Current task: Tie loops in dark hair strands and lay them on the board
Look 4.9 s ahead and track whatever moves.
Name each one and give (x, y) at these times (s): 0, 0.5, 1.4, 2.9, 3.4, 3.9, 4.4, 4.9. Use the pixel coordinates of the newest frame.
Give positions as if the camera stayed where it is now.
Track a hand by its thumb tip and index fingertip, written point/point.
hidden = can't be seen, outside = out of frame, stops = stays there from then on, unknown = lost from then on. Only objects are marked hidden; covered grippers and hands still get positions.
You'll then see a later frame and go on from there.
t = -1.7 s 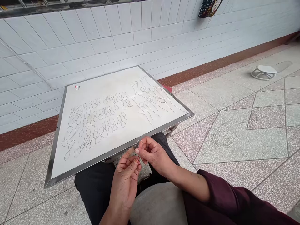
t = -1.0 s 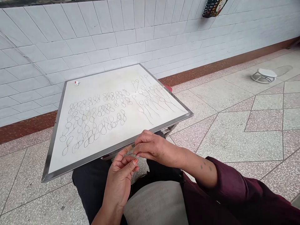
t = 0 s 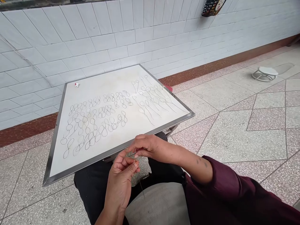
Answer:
dark hair strand: (135, 158) (134, 157) (132, 153) (133, 155) (136, 148) (138, 148) (139, 153) (136, 153)
left hand: (138, 160)/(132, 148) (138, 160)/(131, 148) (134, 159)/(126, 148) (135, 157)/(129, 148) (138, 151)/(128, 143) (138, 153)/(129, 143) (139, 156)/(131, 144) (138, 158)/(131, 146)
right hand: (133, 156)/(129, 156) (132, 159)/(129, 152) (133, 159)/(133, 153) (135, 151)/(129, 147) (141, 142)/(135, 141) (141, 145)/(138, 143) (134, 146)/(133, 146) (134, 145)/(130, 146)

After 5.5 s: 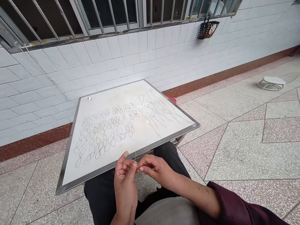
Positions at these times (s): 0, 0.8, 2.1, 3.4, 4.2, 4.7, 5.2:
left hand: (135, 161)/(127, 152) (135, 161)/(129, 153) (136, 161)/(130, 154) (135, 156)/(133, 154) (136, 157)/(135, 157) (134, 157)/(132, 155) (127, 158)/(125, 156)
right hand: (139, 169)/(141, 172) (141, 166)/(140, 167) (142, 166)/(140, 167) (144, 162)/(139, 163) (141, 161)/(141, 163) (142, 161)/(139, 162) (145, 162)/(143, 165)

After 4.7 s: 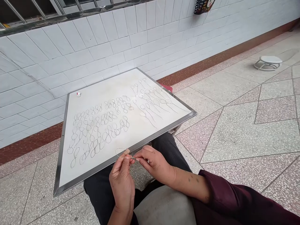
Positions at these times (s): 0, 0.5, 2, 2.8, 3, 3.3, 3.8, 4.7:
dark hair strand: (129, 156) (127, 160) (135, 156) (139, 155) (139, 155) stops
left hand: (128, 156)/(126, 152) (120, 158)/(118, 155) (135, 160)/(130, 148) (140, 160)/(135, 148) (139, 159)/(134, 148) stops
right hand: (138, 158)/(134, 160) (140, 160)/(138, 162) (139, 155)/(137, 154) (137, 154)/(139, 154) (137, 155)/(140, 154) (136, 156)/(139, 155) (136, 158)/(137, 153) (134, 156)/(136, 152)

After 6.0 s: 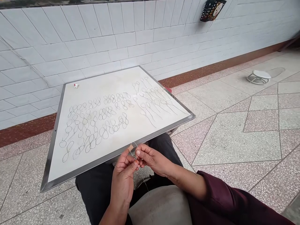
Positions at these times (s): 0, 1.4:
left hand: (137, 160)/(132, 147) (132, 158)/(125, 146)
right hand: (137, 151)/(138, 158) (133, 164)/(136, 162)

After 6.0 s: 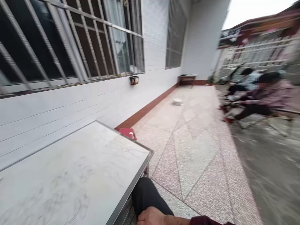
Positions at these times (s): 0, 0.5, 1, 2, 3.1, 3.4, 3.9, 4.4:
dark hair strand: hidden hidden hidden (90, 203) outside outside outside outside

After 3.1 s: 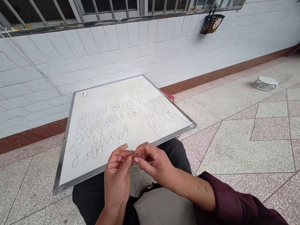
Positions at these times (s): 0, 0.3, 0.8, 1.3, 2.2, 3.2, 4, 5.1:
dark hair strand: (134, 156) (133, 161) (136, 161) (138, 158) (141, 161) (140, 156) stops
left hand: (130, 155)/(125, 147) (130, 160)/(126, 151) (134, 165)/(128, 152) (140, 168)/(131, 151) (142, 165)/(138, 153) (138, 165)/(133, 152) (137, 162)/(135, 153) (138, 162)/(135, 154)
right hand: (134, 160)/(136, 156) (134, 166)/(136, 160) (137, 162)/(134, 159) (138, 160)/(139, 160) (141, 161)/(142, 162) (140, 156)/(141, 157) (139, 157)/(137, 156) (140, 155)/(137, 151)

